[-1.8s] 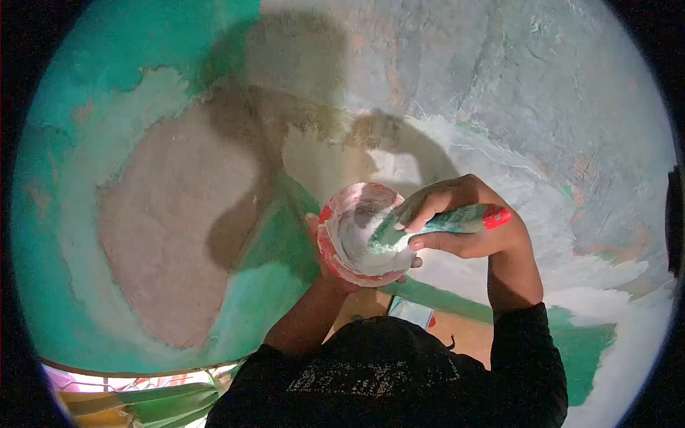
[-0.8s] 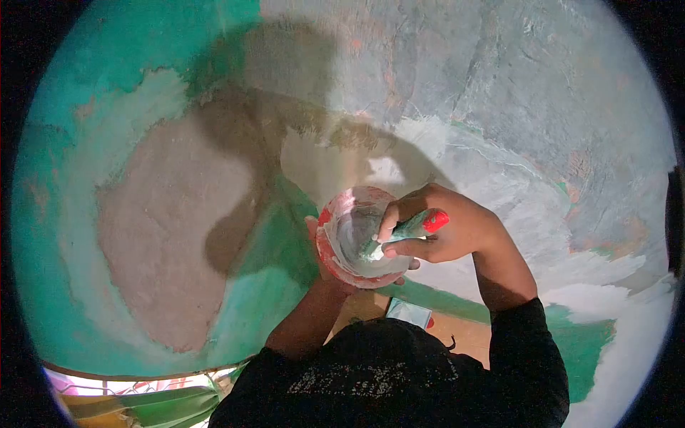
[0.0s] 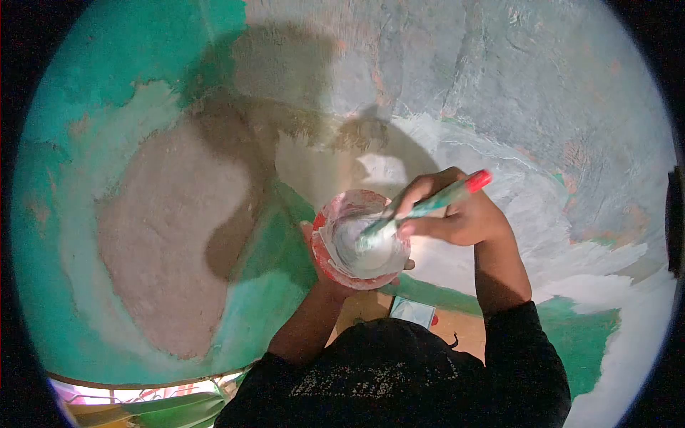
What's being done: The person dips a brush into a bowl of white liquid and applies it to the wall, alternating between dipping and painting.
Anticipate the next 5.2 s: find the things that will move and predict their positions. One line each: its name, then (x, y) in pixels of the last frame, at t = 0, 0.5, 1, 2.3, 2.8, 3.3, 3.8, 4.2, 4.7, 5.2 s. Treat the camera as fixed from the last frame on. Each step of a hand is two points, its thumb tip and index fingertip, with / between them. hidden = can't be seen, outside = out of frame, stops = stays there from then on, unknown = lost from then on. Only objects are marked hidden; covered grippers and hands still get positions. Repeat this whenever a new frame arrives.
red plastic bowl: (360, 240) (356, 241) hidden hidden (351, 248) (355, 249) (321, 259) (330, 260) (328, 248) (336, 246)
green paintbrush with red tip: (417, 210) (442, 206) (455, 217) (437, 207) (447, 186) (425, 167) (391, 163) (396, 158) (396, 180) (374, 229)
right hand: (404, 232)/(402, 216) (452, 193)/(435, 182) (453, 211)/(456, 198) (430, 201)/(428, 191) (439, 177)/(437, 168) (415, 166)/(413, 151) (383, 162)/(379, 142) (386, 159)/(382, 138) (383, 194)/(378, 175) (368, 252)/(360, 240)

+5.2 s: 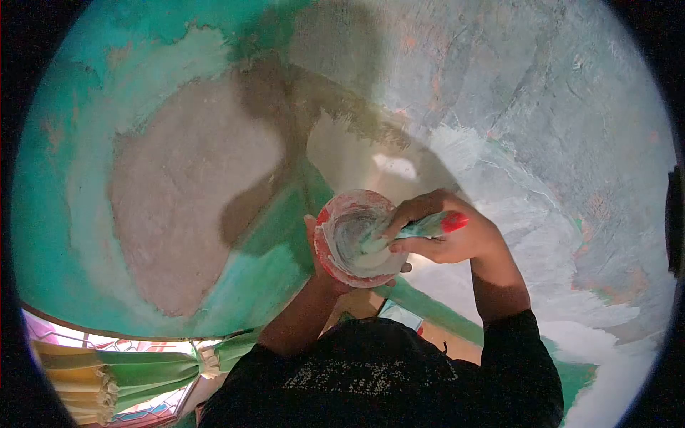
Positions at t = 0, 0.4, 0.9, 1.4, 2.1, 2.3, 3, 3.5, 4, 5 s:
red plastic bowl: (362, 239) (362, 241) (358, 240) (351, 242) (321, 239) (330, 235) (330, 225) (337, 230) (340, 227) (333, 224)
green paintbrush with red tip: (410, 230) (415, 223) (440, 190) (459, 206) (404, 164) (419, 164) (430, 164) (435, 168) (458, 163) (417, 153)
left hand: (294, 219)/(373, 199) (296, 220)/(374, 200) (299, 224)/(353, 199) (290, 232)/(357, 209) (264, 236)/(316, 206) (277, 223)/(338, 207) (284, 211)/(344, 202) (301, 215)/(348, 206) (299, 207)/(361, 208) (288, 208)/(351, 200)
right hand: (399, 252)/(393, 239) (403, 242)/(399, 226) (459, 178)/(439, 169) (467, 192)/(456, 179) (401, 156)/(397, 143) (412, 168)/(410, 146) (426, 152)/(424, 141) (429, 161)/(430, 149) (452, 152)/(455, 144) (412, 145)/(418, 125)

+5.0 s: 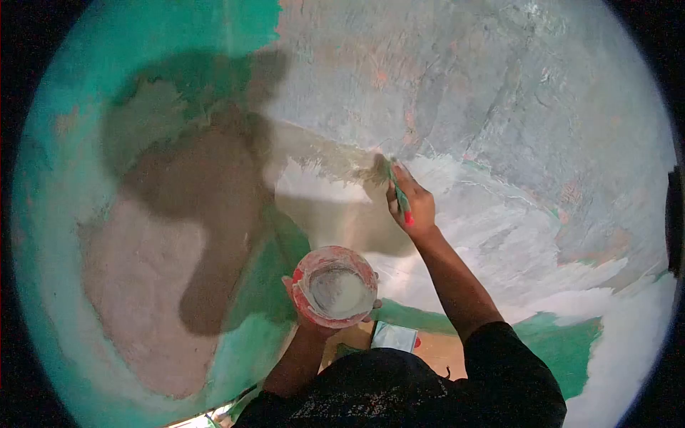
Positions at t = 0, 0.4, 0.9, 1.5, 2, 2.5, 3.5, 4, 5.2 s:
red plastic bowl: (335, 287) (314, 294) (321, 294) (318, 295) (319, 294) (335, 294) (330, 303) (324, 300) (320, 299)
green paintbrush with red tip: (399, 193) (408, 188) (389, 199) (385, 196) (447, 229) (453, 221) (426, 236) (414, 247) (377, 255)
left hand: (285, 281)/(346, 257) (263, 289)/(327, 264) (265, 303)/(331, 267) (265, 293)/(323, 265) (271, 291)/(326, 265) (280, 289)/(336, 264) (275, 291)/(342, 274) (260, 292)/(322, 263) (262, 287)/(328, 263)
right hand: (393, 185)/(396, 164) (396, 183)/(400, 166) (384, 197)/(386, 181) (374, 191)/(375, 180) (440, 208)/(454, 194) (448, 210)/(456, 196) (424, 235)/(430, 221) (394, 260)/(392, 239) (371, 258)/(360, 240)

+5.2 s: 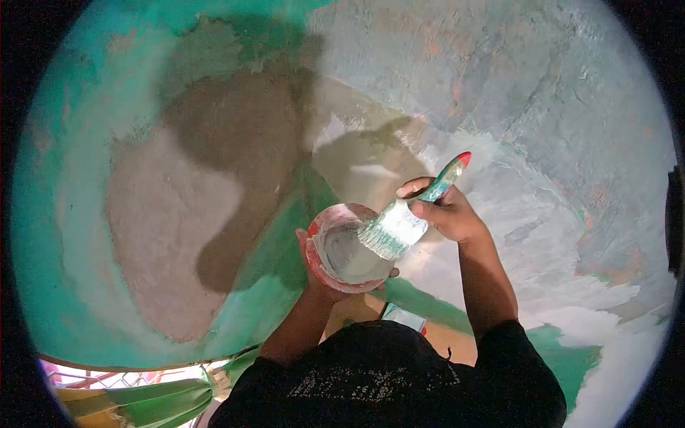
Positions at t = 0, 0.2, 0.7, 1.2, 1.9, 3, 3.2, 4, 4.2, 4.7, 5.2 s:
red plastic bowl: (351, 248) (350, 249) (352, 250) (357, 251) (351, 247) (332, 249) (330, 250) (330, 252) stops
green paintbrush with red tip: (415, 209) (405, 211) (375, 231) (399, 213) (413, 223) (419, 174) (420, 179) (393, 164) (408, 173) (409, 180) (446, 192)
left hand: (294, 229)/(365, 212) (296, 226)/(364, 213) (294, 229)/(366, 213) (297, 230)/(368, 212) (290, 233)/(354, 209) (278, 242)/(337, 220) (277, 240)/(338, 221) (278, 244)/(339, 223) (283, 242)/(345, 224) (276, 252)/(324, 227) (280, 248)/(340, 227)
right hand: (410, 210)/(401, 192) (397, 221)/(392, 206) (371, 253)/(361, 239) (388, 237)/(380, 226) (422, 220)/(418, 209) (407, 167)/(415, 160) (409, 171)/(415, 166) (389, 165)/(386, 156) (404, 169)/(399, 162) (401, 173)/(399, 168) (443, 184)/(442, 179)

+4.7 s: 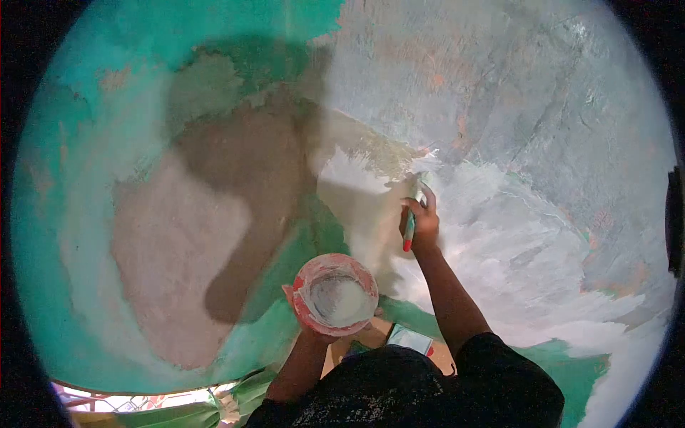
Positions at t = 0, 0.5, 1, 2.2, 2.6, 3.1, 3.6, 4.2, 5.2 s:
green paintbrush with red tip: (413, 213) (451, 225) (414, 193) (417, 200) (426, 204) (432, 203) (430, 206) (419, 218) (466, 232)
left hand: (279, 291)/(328, 265) (283, 289)/(346, 267) (285, 293)/(349, 269) (285, 293)/(346, 266) (288, 289)/(351, 264) unknown
right hand: (405, 206)/(403, 202) (448, 217)/(448, 212) (407, 187)/(404, 180) (411, 193)/(410, 186) (416, 196)/(416, 188) (418, 197)/(419, 188) (419, 198)/(419, 190) (410, 215)/(408, 211) (455, 225)/(457, 223)

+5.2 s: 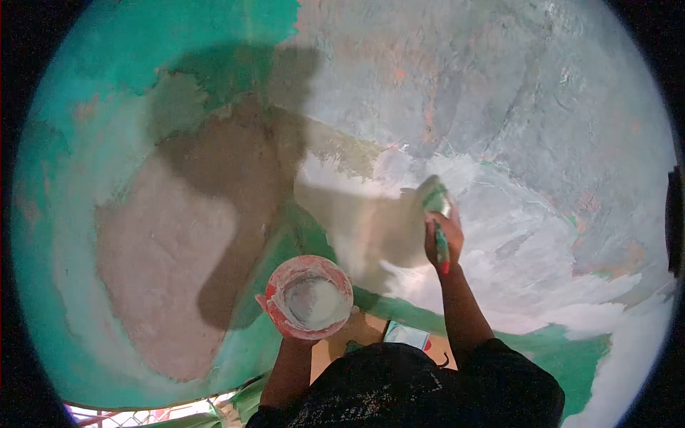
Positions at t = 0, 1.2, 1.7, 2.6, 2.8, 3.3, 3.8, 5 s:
red plastic bowl: (309, 297) (317, 292) (319, 297) (322, 296) (324, 295) (342, 297) (328, 306) (292, 305)
green paintbrush with red tip: (439, 225) (403, 202) (435, 208) (465, 225) (453, 238) (456, 238) (444, 231) (377, 194)
left hand: (256, 298)/(303, 265) (271, 293)/(315, 261) (265, 311)/(296, 271) (264, 299)/(303, 267) (271, 289)/(326, 264) (277, 295)/(337, 263) (273, 297)/(329, 275) (239, 307)/(280, 272)
right hand: (427, 219)/(429, 216) (395, 198)/(394, 182) (428, 198)/(426, 186) (461, 210)/(462, 199) (447, 230)/(445, 222) (451, 232)/(450, 222) (436, 222)/(442, 204) (369, 189)/(371, 170)

